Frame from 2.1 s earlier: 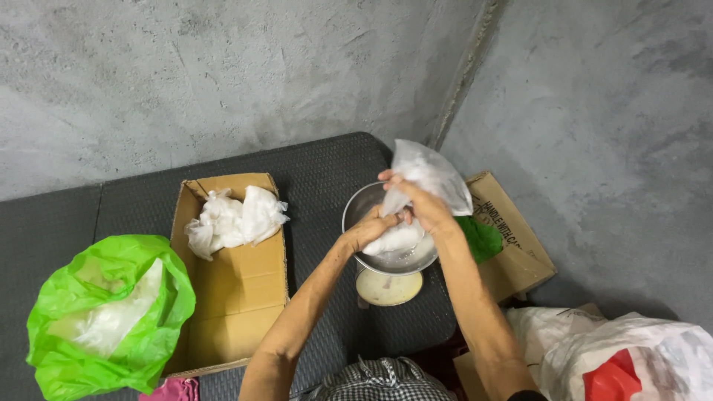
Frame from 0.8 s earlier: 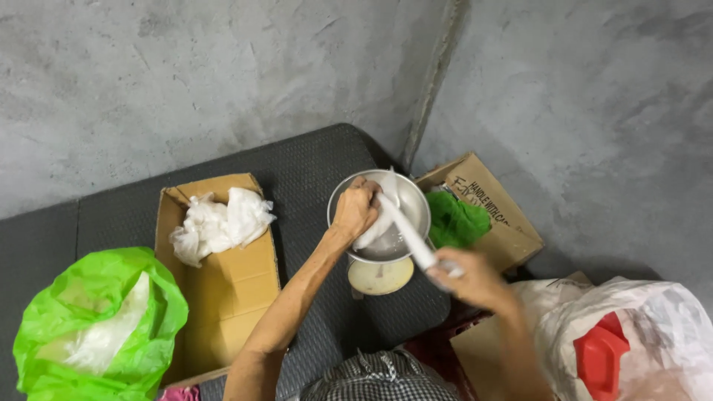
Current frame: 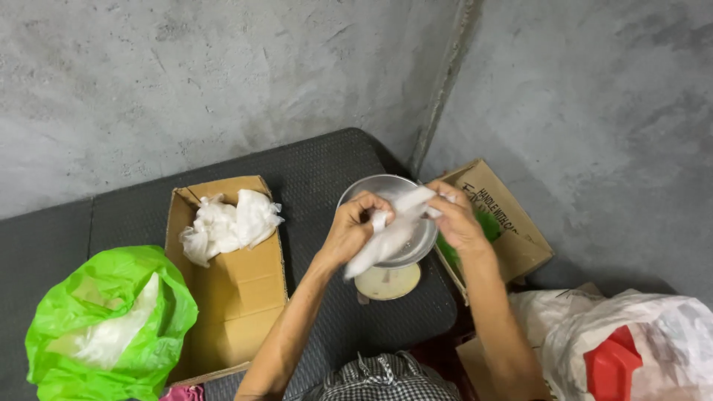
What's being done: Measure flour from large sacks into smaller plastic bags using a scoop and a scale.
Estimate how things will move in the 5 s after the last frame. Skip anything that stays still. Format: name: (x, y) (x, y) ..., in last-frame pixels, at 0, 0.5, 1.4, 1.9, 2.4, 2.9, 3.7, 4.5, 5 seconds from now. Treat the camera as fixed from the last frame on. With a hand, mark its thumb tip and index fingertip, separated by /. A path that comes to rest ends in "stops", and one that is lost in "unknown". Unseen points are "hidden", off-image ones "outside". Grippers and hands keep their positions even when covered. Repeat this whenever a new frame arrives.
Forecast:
small knotted plastic bag of flour: (382, 239) (378, 235) (378, 222) (380, 216) (383, 227) (380, 223) (380, 224) (389, 231) (392, 231)
left hand: (392, 219)/(393, 215) (370, 208)/(377, 211) (368, 224)/(373, 214) (377, 217)/(375, 209) (375, 219)/(382, 219) (383, 224)/(381, 220) (379, 222)/(378, 220) (384, 231)/(379, 225) (391, 229)/(385, 216)
right hand: (427, 196)/(424, 191) (440, 187)/(438, 181) (379, 231)/(374, 214) (384, 218)/(391, 195) (387, 214)/(394, 198) (384, 220)/(385, 216) (387, 235)/(393, 231) (390, 206)/(388, 202) (397, 221)/(399, 197)

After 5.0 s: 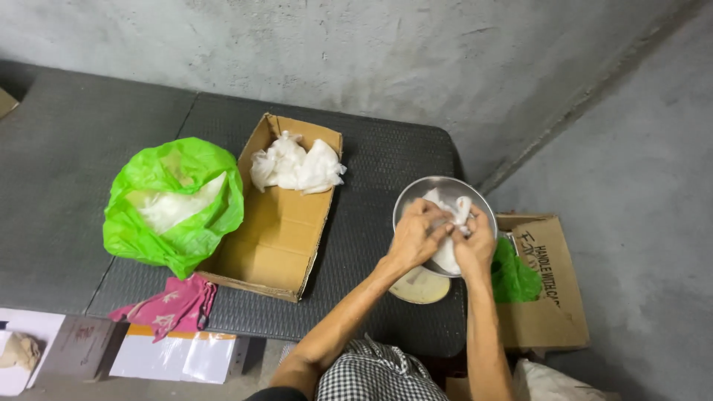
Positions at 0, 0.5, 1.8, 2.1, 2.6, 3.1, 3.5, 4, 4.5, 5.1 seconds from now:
small knotted plastic bag of flour: (448, 232) (410, 214) (283, 216) (273, 190) (271, 199) stops
large green bag of plastic bags: (174, 205) (174, 205) (174, 205) (174, 205) (174, 205) (174, 205) (162, 204) (174, 213) (183, 229) (172, 221)
left hand: (450, 229)/(448, 214) (390, 228)/(392, 200) (271, 228)/(271, 227) (275, 220)/(256, 216) (279, 220)/(266, 200) (274, 229)/(275, 218) (216, 244)/(195, 219) (233, 261)/(229, 244) (261, 277)/(259, 268) (151, 176)/(140, 162)
right hand: (453, 225)/(466, 204) (434, 204)/(447, 181) (293, 217)/(296, 192) (284, 205)/(277, 182) (285, 230)/(275, 196) (298, 250)/(293, 230) (302, 259)/(291, 250) (317, 259)/(302, 249) (213, 232)/(202, 222) (224, 234)/(229, 231)

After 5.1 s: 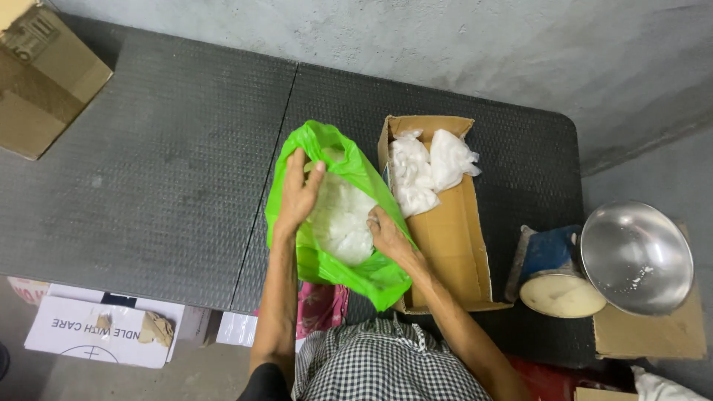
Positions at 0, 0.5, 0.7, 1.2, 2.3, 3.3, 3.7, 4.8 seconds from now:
small open clear plastic bag: hidden hidden hidden hidden (483, 285) outside outside outside
large green bag of plastic bags: (336, 214) (341, 219) (338, 214) (342, 212) (358, 213) stops
left hand: (325, 167)/(307, 147) (340, 211)/(334, 200) (339, 196)/(335, 196) (357, 227)/(349, 204) (483, 276)/(484, 271) outside outside outside
right hand: (368, 224)/(371, 220) (368, 230)/(365, 208) (362, 224)/(360, 204) (383, 207)/(378, 195) (488, 291)/(482, 285) outside outside outside

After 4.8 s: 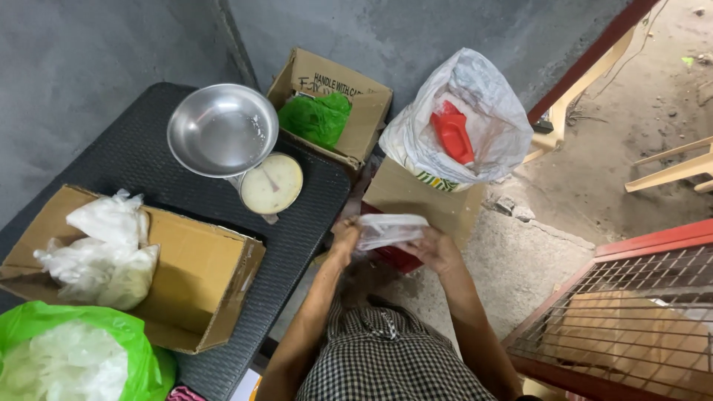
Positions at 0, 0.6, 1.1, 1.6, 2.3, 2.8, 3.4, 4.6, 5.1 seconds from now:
small open clear plastic bag: (390, 231) (394, 233) (398, 199) (397, 237) (364, 175) hidden hidden hidden hidden
red plastic scoop: (452, 133) (452, 133) (452, 133) (452, 133) (433, 141) (429, 147) (443, 184) (402, 171) (412, 167)
left hand: (363, 224)/(366, 221) (359, 229)/(361, 218) (372, 223)/(378, 203) (371, 240)/(376, 230) (349, 169)/(348, 157) (396, 139)/(375, 119) (388, 145)/(389, 130) (396, 150)/(390, 132) (396, 153)/(386, 131)
right hand: (415, 230)/(410, 220) (432, 232)/(432, 220) (422, 203)/(422, 195) (417, 239)/(406, 216) (443, 172)/(440, 156) (419, 155)/(443, 127) (452, 156)/(453, 149) (411, 158)/(412, 146) (425, 153)/(434, 141)

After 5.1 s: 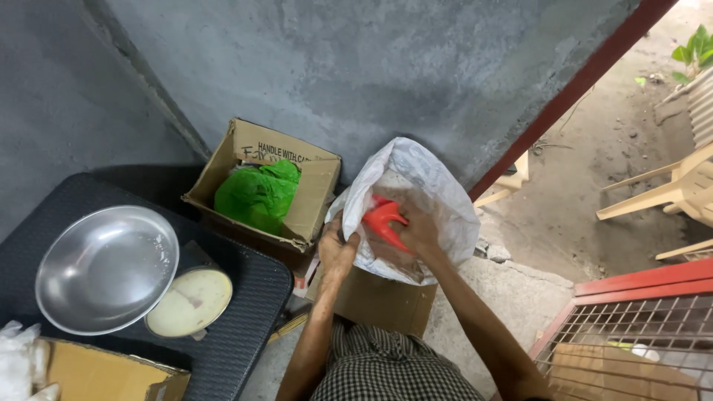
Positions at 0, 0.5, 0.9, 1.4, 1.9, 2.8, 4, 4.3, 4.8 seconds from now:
small open clear plastic bag: hidden (326, 246) (309, 237) (310, 237) (107, 230) (128, 249) (135, 254) (130, 252) (117, 251)
red plastic scoop: (384, 222) (416, 221) (408, 230) (338, 274) (150, 255) (89, 266) (97, 257) (81, 269) (157, 237)
left hand: (356, 233)/(344, 209) (313, 225)/(303, 219) (287, 228)/(286, 228) (287, 249)/(286, 244) (78, 295)/(76, 285) (51, 278)/(62, 268) (59, 275)/(74, 267) (61, 274)/(80, 267) (54, 278)/(14, 266)
right hand: (390, 224)/(398, 209) (430, 233)/(437, 227) (429, 240)/(436, 232) (357, 279)/(361, 271) (170, 264)/(176, 251) (100, 275)/(92, 254) (108, 247)/(99, 244) (100, 259)/(87, 255) (180, 238)/(184, 222)

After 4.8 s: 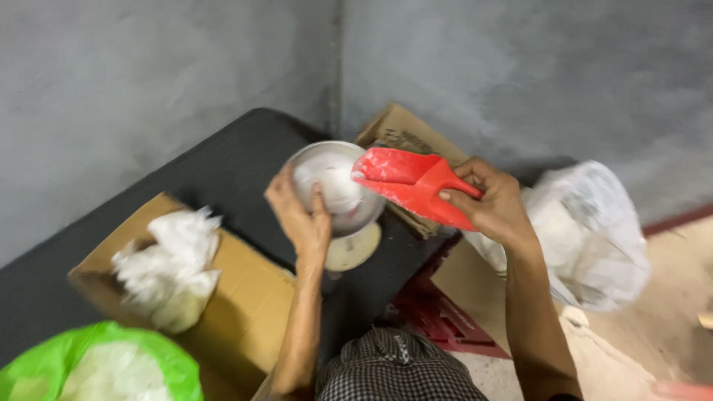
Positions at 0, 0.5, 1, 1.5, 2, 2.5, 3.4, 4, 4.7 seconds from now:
red plastic scoop: (414, 184) (611, 251) (565, 243) (555, 262) (536, 250) (528, 247) (531, 238) (532, 233) (587, 245)
left hand: (314, 187)/(292, 167) (456, 219)/(451, 198) (542, 268)/(533, 238) (529, 268)/(507, 234) (524, 266)/(507, 238) (523, 267)/(506, 240) (531, 268)/(509, 242) (536, 267)/(514, 240) (530, 257)/(509, 233)
right hand: (443, 192)/(453, 179) (637, 269)/(650, 263) (581, 250)/(587, 240) (575, 258)/(562, 249) (548, 258)/(544, 242) (536, 252)/(537, 235) (536, 245)/(543, 235) (537, 234)/(543, 224) (603, 263)/(617, 259)

